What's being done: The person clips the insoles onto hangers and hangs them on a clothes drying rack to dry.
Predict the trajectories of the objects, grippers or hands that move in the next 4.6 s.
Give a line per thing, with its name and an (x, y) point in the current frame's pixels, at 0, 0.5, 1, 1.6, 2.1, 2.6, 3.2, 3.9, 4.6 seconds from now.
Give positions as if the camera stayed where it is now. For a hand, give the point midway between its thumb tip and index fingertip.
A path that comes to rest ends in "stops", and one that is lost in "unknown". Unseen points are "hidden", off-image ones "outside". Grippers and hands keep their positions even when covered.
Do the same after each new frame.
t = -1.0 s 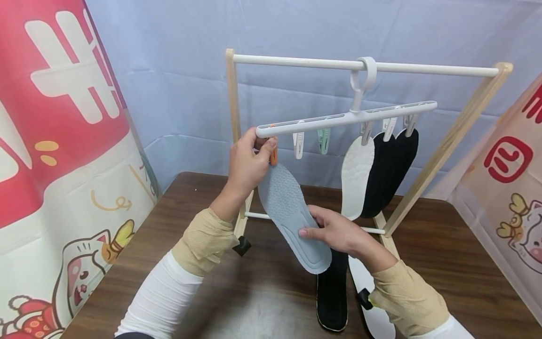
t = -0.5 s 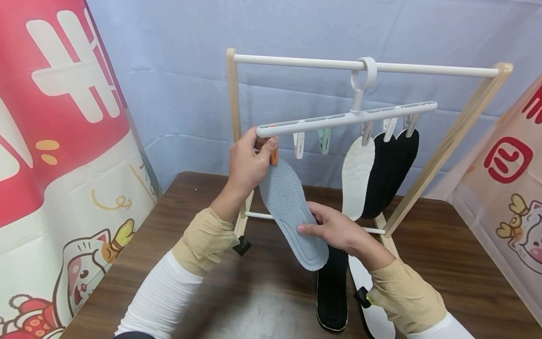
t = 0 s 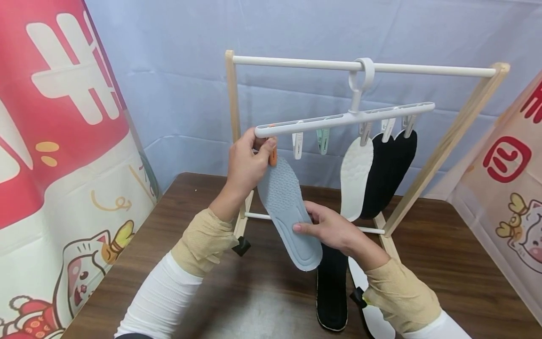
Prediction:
gray textured insole: (288, 210) (283, 209) (275, 200) (270, 196) (269, 198) (270, 194) (275, 195) stops
right hand: (297, 217) (294, 219) (295, 221) (312, 218) (326, 223) (342, 231) (362, 242) (384, 254) (394, 275)

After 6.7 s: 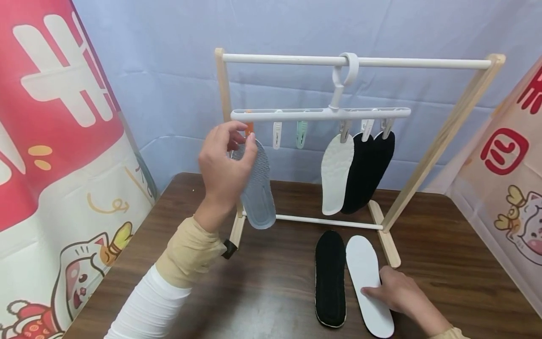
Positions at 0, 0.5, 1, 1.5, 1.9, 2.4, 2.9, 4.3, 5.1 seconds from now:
left hand: (254, 132) (281, 144) (280, 140) (282, 138) (281, 132) (281, 123) (291, 132) stops

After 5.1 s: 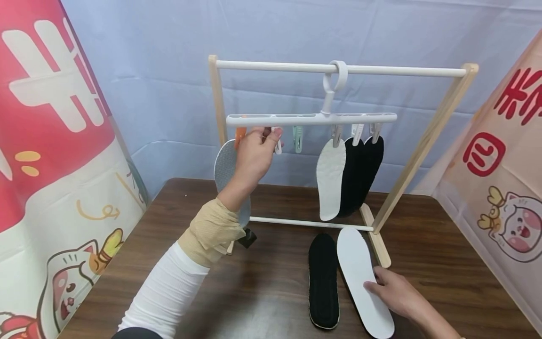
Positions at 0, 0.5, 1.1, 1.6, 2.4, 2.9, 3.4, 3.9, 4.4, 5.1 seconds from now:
smooth white insole: (362, 281) (353, 277) (344, 272) (337, 269) (327, 262) (317, 256) (310, 251) (304, 245) (300, 236) (295, 223)
right hand: (374, 282) (367, 280) (354, 273) (347, 270) (338, 266) (327, 260) (320, 255) (316, 250) (311, 241) (309, 231)

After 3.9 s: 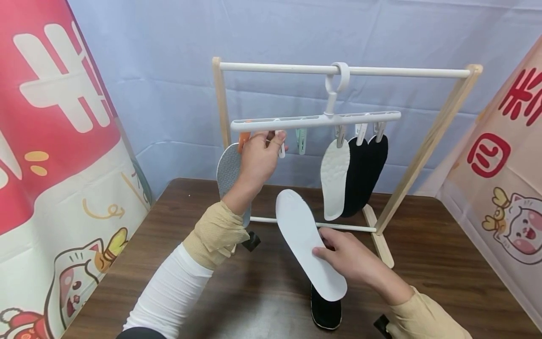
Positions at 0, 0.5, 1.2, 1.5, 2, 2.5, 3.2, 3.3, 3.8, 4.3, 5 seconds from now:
smooth white insole: (307, 244) (304, 235) (299, 222) (298, 216) (296, 211) (296, 208) (292, 203) stops
right hand: (320, 249) (315, 240) (313, 230) (313, 225) (312, 219) (310, 217) (304, 212) (304, 212) (303, 211) stops

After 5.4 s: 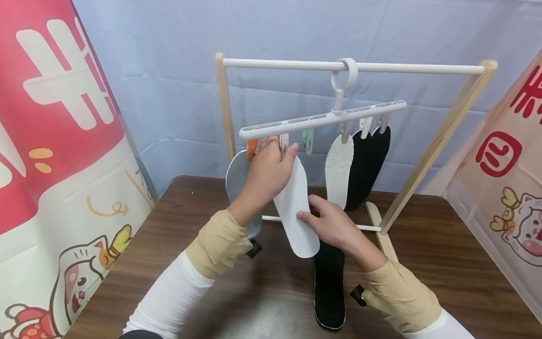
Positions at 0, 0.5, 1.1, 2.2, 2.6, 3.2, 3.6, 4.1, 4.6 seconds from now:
smooth white insole: hidden (294, 202) (291, 201) (283, 213) (282, 204) stops

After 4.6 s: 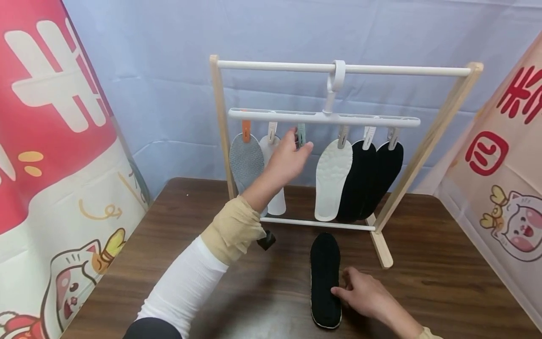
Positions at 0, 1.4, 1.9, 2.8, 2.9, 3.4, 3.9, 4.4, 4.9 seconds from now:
black insole with pale edge: (325, 281) (323, 277) (322, 277) (317, 262) (317, 260) (317, 256) (316, 251) (316, 245) (314, 242)
right hand: (342, 281) (336, 277) (334, 281) (332, 266) (333, 264) (330, 261) (332, 256) (332, 251) (329, 248)

